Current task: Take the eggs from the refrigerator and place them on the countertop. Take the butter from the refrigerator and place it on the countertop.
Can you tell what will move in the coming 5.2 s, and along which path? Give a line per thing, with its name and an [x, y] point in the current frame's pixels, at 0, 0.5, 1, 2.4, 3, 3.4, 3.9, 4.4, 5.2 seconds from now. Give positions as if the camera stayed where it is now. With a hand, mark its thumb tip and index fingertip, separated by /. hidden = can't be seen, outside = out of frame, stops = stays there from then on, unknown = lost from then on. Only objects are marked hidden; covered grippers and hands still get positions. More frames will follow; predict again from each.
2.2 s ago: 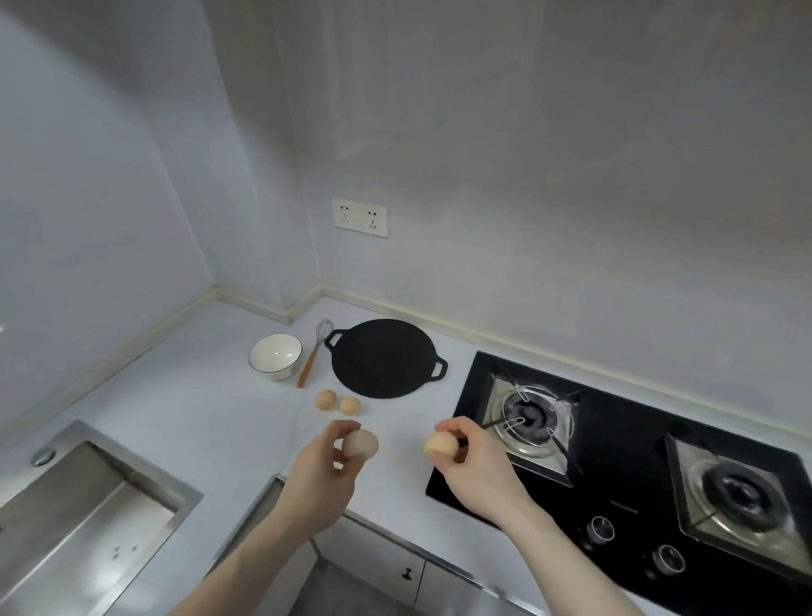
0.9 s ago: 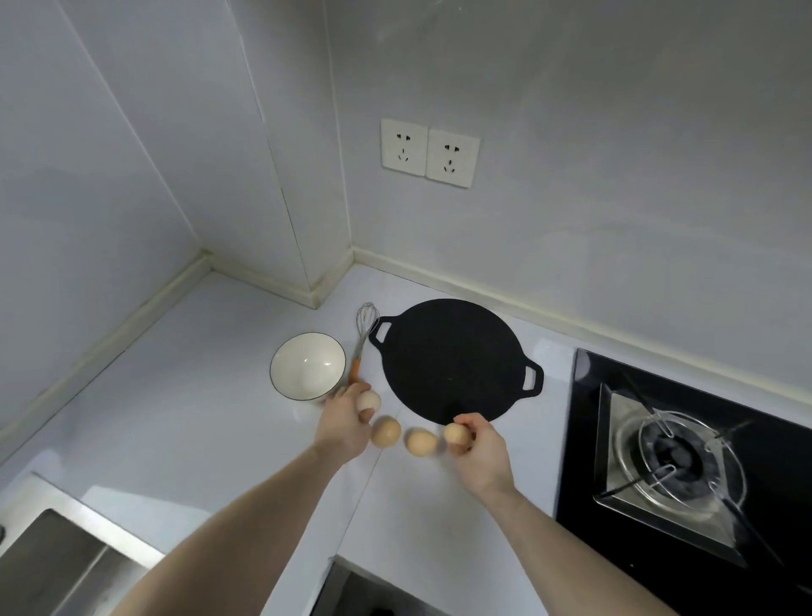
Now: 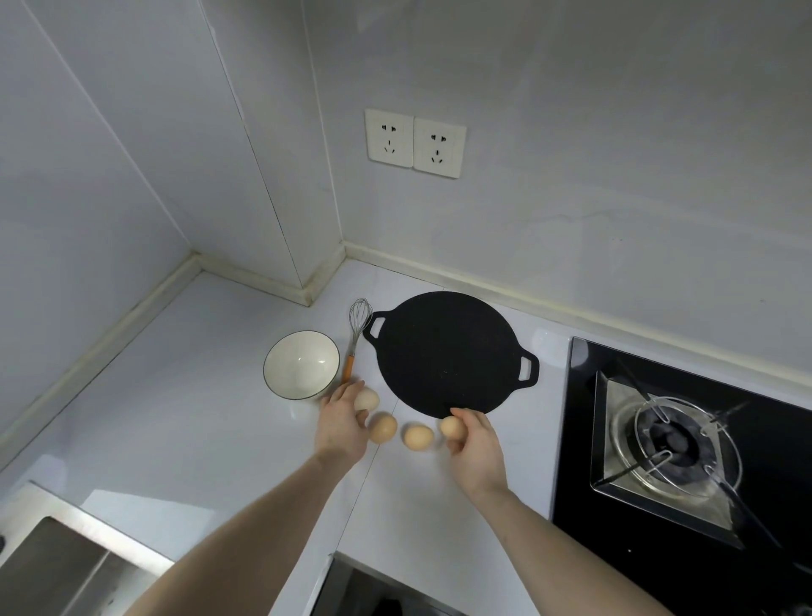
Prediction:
left hand: [359, 410]/[360, 383] [357, 411]/[359, 383] [350, 440]/[362, 397] outside unknown
right hand: [456, 435]/[452, 410] [456, 434]/[452, 409] [463, 449]/[461, 415] outside unknown

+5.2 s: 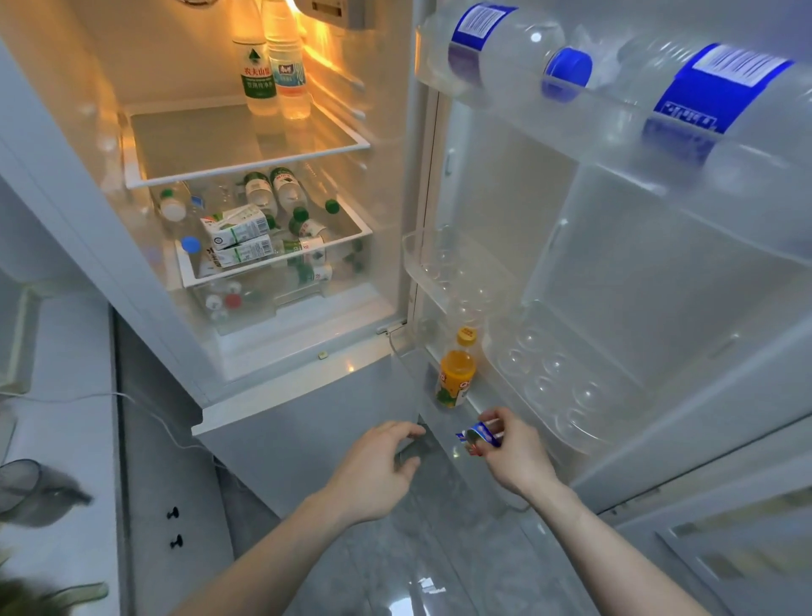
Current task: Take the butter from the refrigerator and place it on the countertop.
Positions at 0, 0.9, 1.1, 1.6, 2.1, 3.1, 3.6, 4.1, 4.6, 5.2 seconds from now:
small blue and gold butter pack: [482, 434] [377, 476] [385, 500] outside hidden hidden hidden hidden hidden hidden
small blue and gold butter pack: hidden [467, 444] [469, 446] [426, 487] outside hidden hidden hidden hidden hidden
left hand: [416, 454]/[424, 427] [368, 476]/[373, 471] [372, 501]/[382, 499] outside unknown
right hand: [476, 444]/[480, 425] [470, 454]/[467, 436] [474, 444]/[477, 441] [429, 469]/[432, 468] outside unknown

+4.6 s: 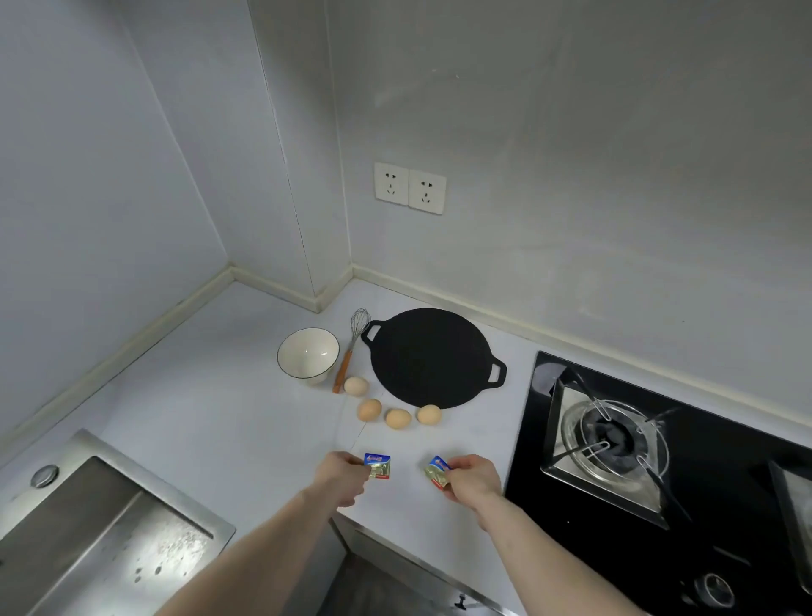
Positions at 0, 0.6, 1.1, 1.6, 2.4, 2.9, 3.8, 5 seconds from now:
small blue and gold butter pack: [377, 466] [375, 454] [375, 441] [374, 436] [369, 441] [369, 441] hidden hidden
small blue and gold butter pack: [439, 471] [420, 450] [420, 439] [420, 436] [418, 441] [418, 441] hidden hidden
left hand: [363, 472]/[368, 472] [373, 491]/[382, 468] [374, 477]/[379, 448] [370, 477]/[376, 445] [402, 509]/[413, 462] [591, 588]/[622, 539] unknown
right hand: [441, 477]/[446, 466] [430, 488]/[418, 470] [421, 478]/[419, 450] [417, 480]/[413, 452] [472, 548]/[480, 493] outside/[678, 595] unknown

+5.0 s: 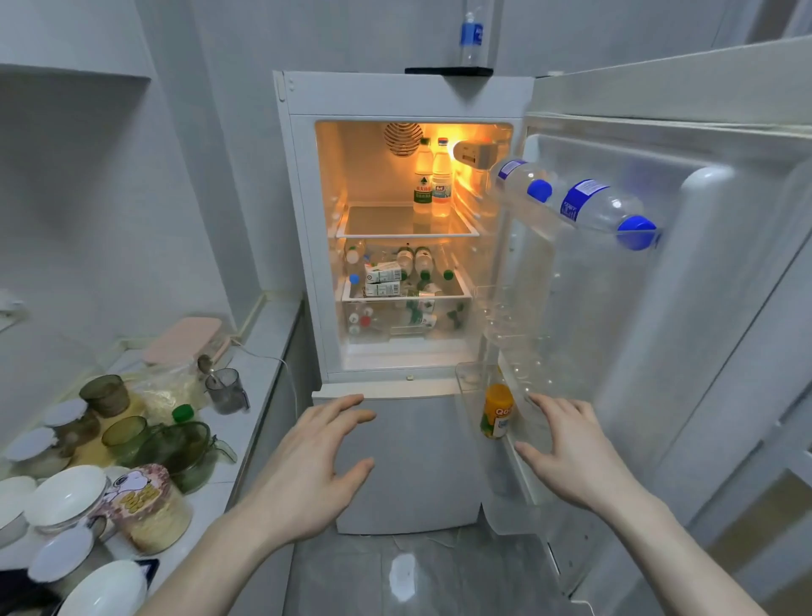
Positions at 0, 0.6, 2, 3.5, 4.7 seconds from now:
white refrigerator door: [609, 324] [552, 320] [435, 236] [401, 220] [395, 220]
left hand: [373, 457]/[376, 411] [334, 463]/[337, 415] [243, 427]/[237, 393] [254, 306]/[252, 282] [278, 319]/[268, 300]
right hand: [516, 439]/[531, 390] [424, 433]/[453, 362] [353, 400]/[323, 369] [348, 293]/[333, 266] [350, 298]/[336, 273]

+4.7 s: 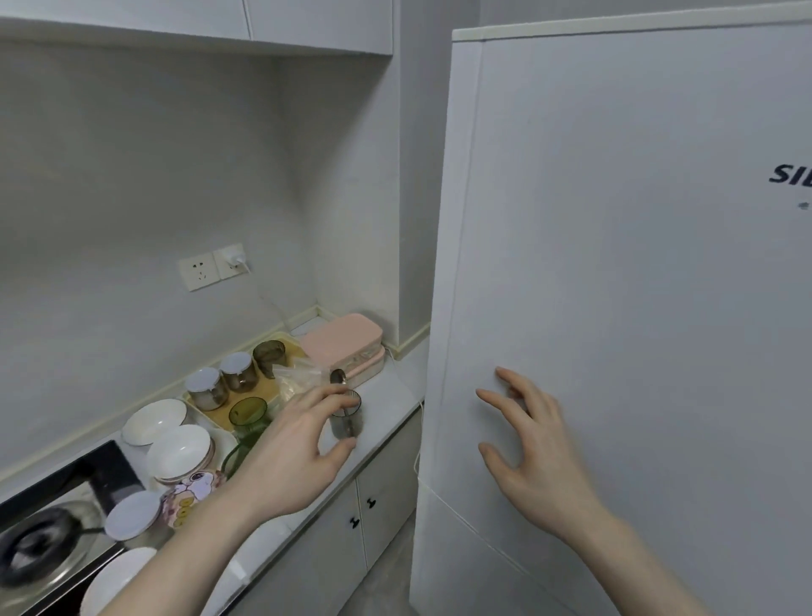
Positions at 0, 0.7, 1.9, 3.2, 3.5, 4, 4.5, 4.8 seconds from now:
left hand: [353, 437]/[360, 397] outside unknown
right hand: [484, 448]/[480, 395] outside/[198, 557] unknown

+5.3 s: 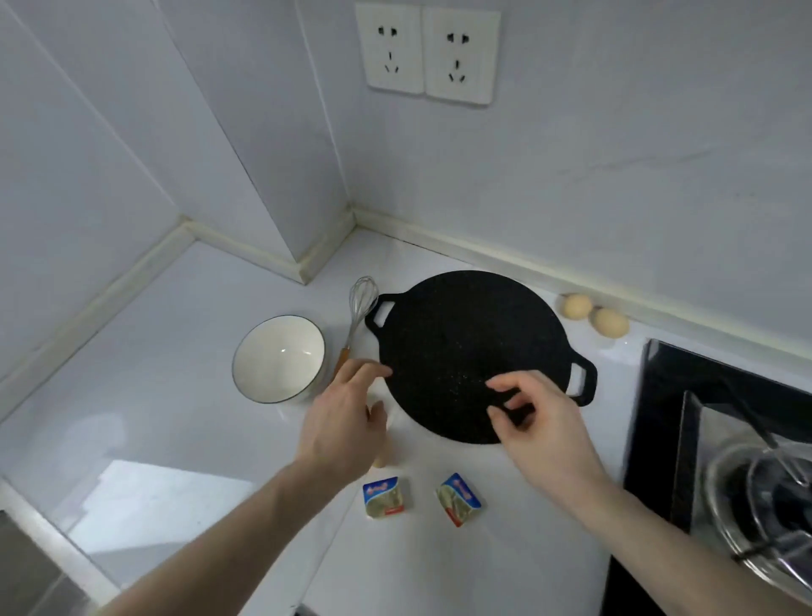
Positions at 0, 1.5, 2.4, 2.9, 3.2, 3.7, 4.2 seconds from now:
brown egg: [383, 452] [620, 343] [605, 348] stops
small blue and gold butter pack: [383, 497] [383, 497] [383, 497] [383, 497] [383, 497] [482, 439] [610, 394]
small blue and gold butter pack: [458, 499] [458, 499] [458, 499] [458, 499] [445, 501] [554, 440] [647, 394]
left hand: [382, 398]/[393, 367] [584, 338]/[577, 309] [569, 337]/[565, 311] [394, 442]/[392, 419] [375, 521]/[367, 463] [487, 454]/[485, 413] [594, 401]/[604, 373]
right hand: [493, 414]/[488, 384] [614, 346]/[631, 335] [602, 351]/[626, 339] [484, 490]/[485, 463] [422, 538]/[435, 492] [548, 459]/[556, 445] [654, 415]/[648, 392]

